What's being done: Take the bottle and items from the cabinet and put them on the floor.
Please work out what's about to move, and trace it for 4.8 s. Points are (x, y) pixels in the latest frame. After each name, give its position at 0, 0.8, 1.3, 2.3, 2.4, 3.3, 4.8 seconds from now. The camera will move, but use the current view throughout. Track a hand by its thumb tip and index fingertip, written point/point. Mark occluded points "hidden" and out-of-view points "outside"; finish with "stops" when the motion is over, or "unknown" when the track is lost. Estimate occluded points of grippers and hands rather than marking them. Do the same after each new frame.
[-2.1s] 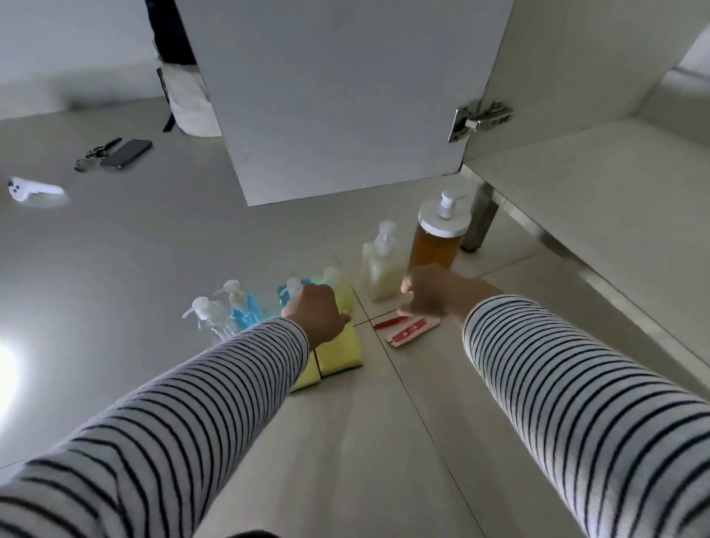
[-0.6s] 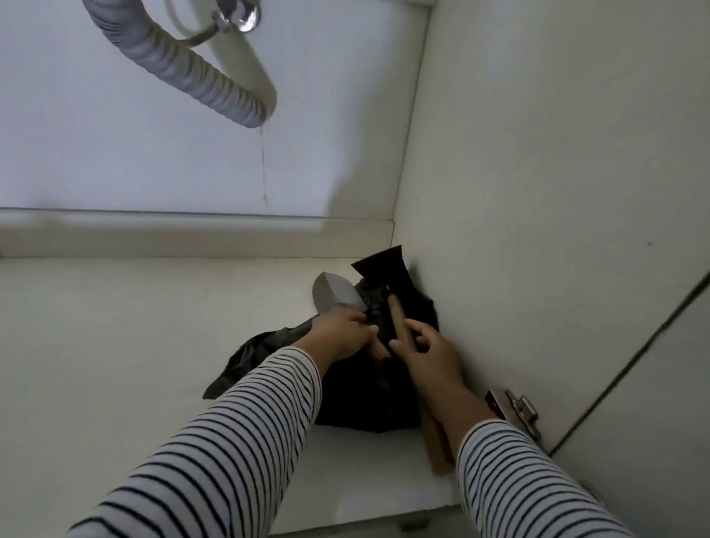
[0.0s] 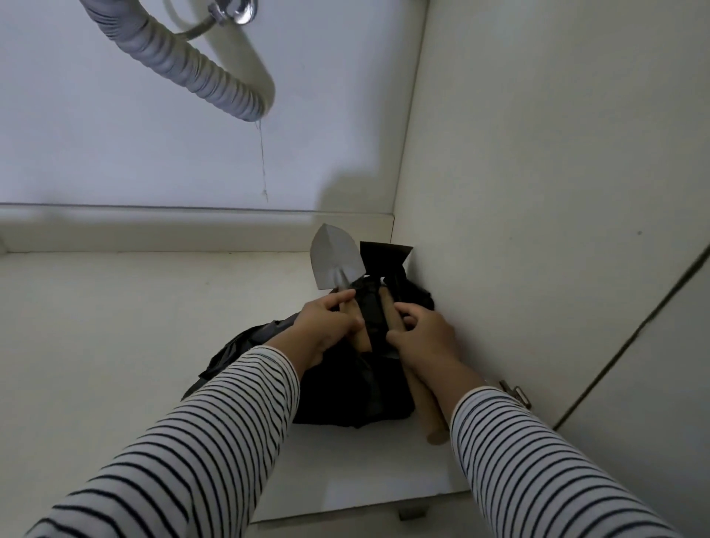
metal trowel with wooden handle: (344, 284) (215, 237) (125, 297) outside outside outside outside
small hoe with wooden handle: (399, 333) (317, 278) (249, 335) outside outside outside hidden
left hand: (361, 324)/(356, 293) (236, 294)/(229, 247) (83, 392)/(96, 328) outside outside outside (197, 452)/(194, 372)
right hand: (388, 330)/(396, 299) (282, 282)/(288, 238) (139, 373)/(168, 309) unknown

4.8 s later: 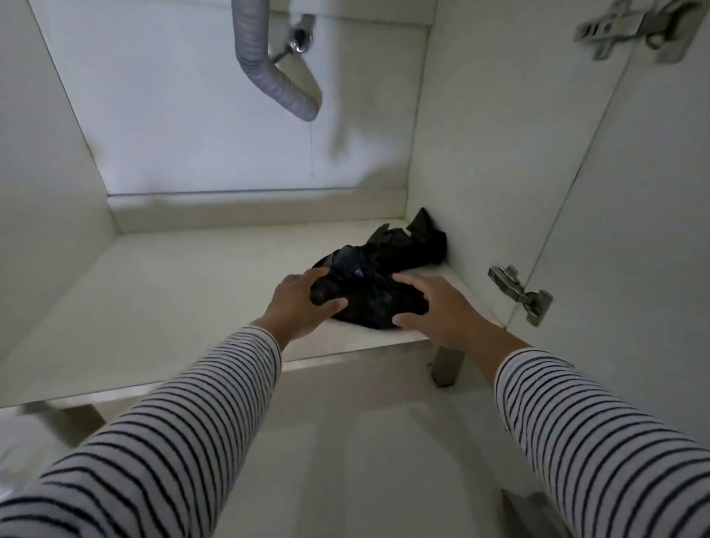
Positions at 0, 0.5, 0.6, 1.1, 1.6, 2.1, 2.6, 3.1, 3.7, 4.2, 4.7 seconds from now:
black plastic bag: (375, 277) (372, 278) (373, 282) (409, 342) (433, 524) (396, 497) stops
left hand: (346, 300)/(326, 269) (350, 310)/(339, 255) (350, 312)/(340, 260) (398, 396)/(383, 323) outside outside outside outside outside unknown
right hand: (391, 316)/(392, 275) (345, 312)/(344, 263) (357, 317)/(353, 269) (411, 380)/(402, 333) outside outside outside outside outside unknown

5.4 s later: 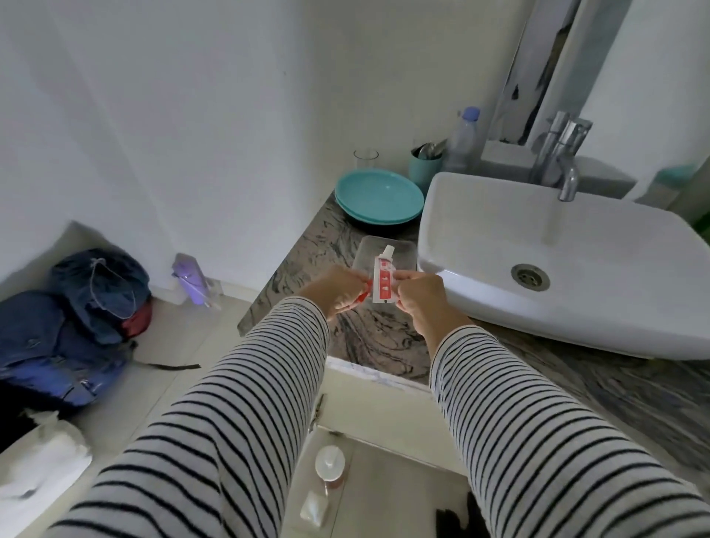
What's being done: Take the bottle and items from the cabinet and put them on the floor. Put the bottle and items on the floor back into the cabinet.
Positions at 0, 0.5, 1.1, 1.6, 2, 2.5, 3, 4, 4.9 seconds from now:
large amber pump bottle: (331, 467) (331, 467) (331, 467) (331, 467) (331, 467) (331, 468) (332, 471) (367, 408) (370, 321)
left hand: (362, 291)/(376, 293) (357, 278)/(360, 270) (296, 397)/(301, 370) (300, 513)/(297, 480) (329, 497)/(316, 463) (329, 478)/(321, 447) (328, 476)/(320, 449) (366, 418)/(361, 397) (367, 325)/(367, 308)
right hand: (392, 279)/(387, 275) (383, 279)/(385, 273) (375, 405)/(373, 364) (349, 488)/(340, 462) (352, 486)/(338, 464) (336, 480)/(326, 450) (333, 482)/(331, 453) (374, 410)/(369, 397) (375, 321)/(374, 307)

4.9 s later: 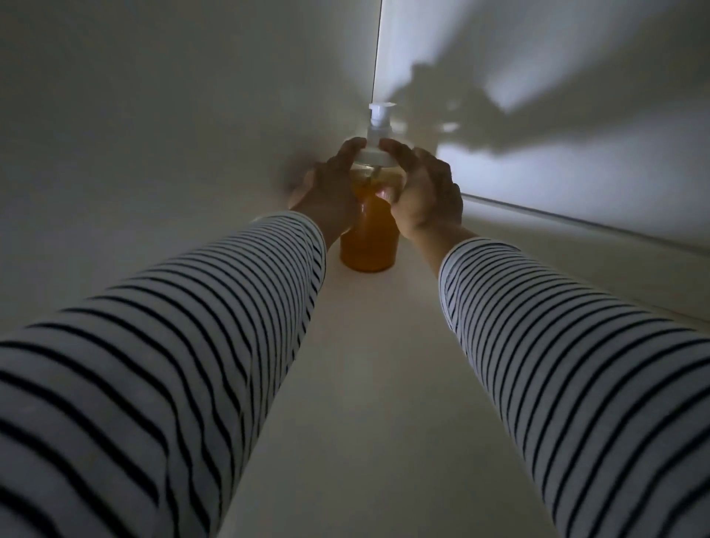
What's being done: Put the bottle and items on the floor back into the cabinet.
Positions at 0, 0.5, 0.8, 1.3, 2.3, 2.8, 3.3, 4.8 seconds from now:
square cream pump bottle: outside outside outside outside outside outside (293, 357) (293, 271)
left hand: (360, 195)/(364, 137) (323, 273)/(312, 229) (256, 350)/(246, 314) outside outside outside (252, 345)/(270, 304) (135, 477)/(142, 396)
right hand: (385, 182)/(384, 136) (393, 258)/(402, 229) (335, 339)/(360, 307) outside outside outside (283, 358)/(295, 337) outside/(292, 448)

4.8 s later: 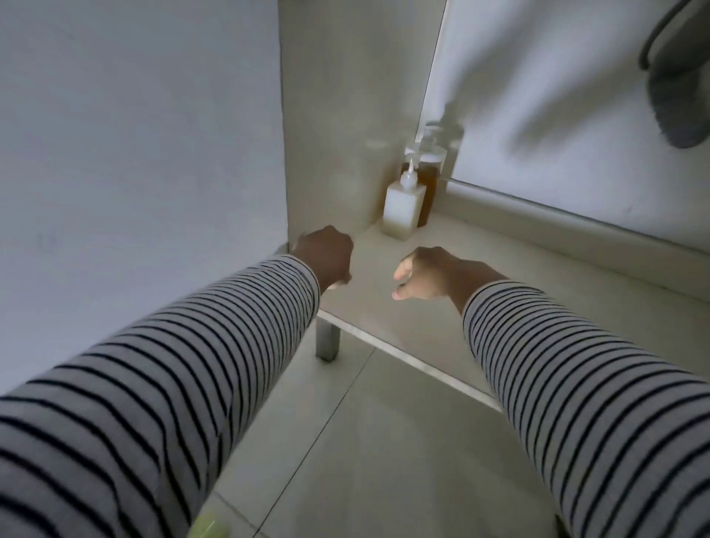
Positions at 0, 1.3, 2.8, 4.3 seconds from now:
small yellow pump bottle: outside outside (380, 279) (389, 227)
square blue pump bottle: hidden outside (341, 301) (376, 238)
left hand: (348, 272)/(340, 252) outside/(140, 535) (349, 311)/(341, 260) (371, 247)/(372, 201)
right hand: (390, 296)/(397, 276) outside/(152, 514) (395, 289)/(363, 249) (391, 228)/(397, 200)

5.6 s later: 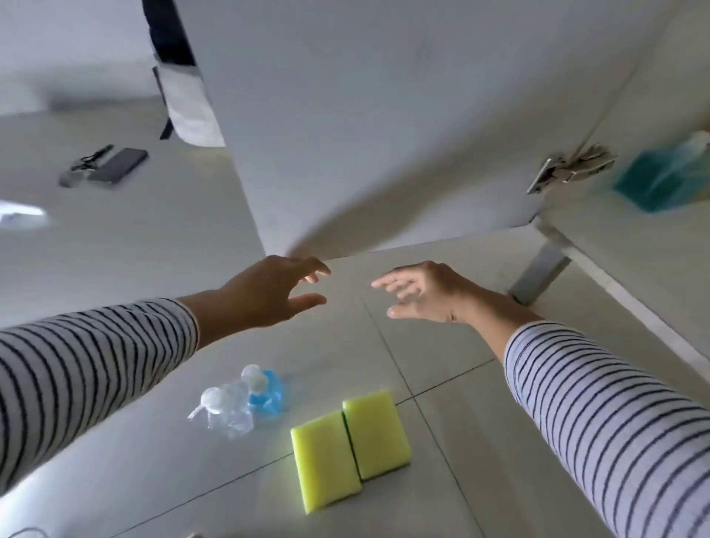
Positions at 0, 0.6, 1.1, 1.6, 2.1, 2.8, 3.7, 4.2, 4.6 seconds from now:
slim blue pump bottle: (263, 390) (263, 390) (292, 378) (516, 301) (689, 219) (686, 189) (656, 184) hidden hidden
small clear pump bottle: (226, 408) (226, 408) (260, 383) (474, 285) (657, 219) (660, 188) (630, 182) hidden hidden
left hand: (326, 301)/(328, 272) (229, 435)/(225, 366) (267, 390)/(260, 331) (474, 298)/(483, 226) (666, 236)/(702, 163) (652, 199)/(681, 132) (531, 250)/(537, 223) (335, 433)/(340, 373) (334, 462)/(334, 398)
right hand: (385, 315)/(369, 284) (256, 422)/(223, 365) (283, 379)/(264, 321) (518, 296)/(537, 229) (678, 217)/outside (679, 182)/outside (572, 247)/(587, 225) (392, 433)/(377, 388) (380, 446)/(368, 398)

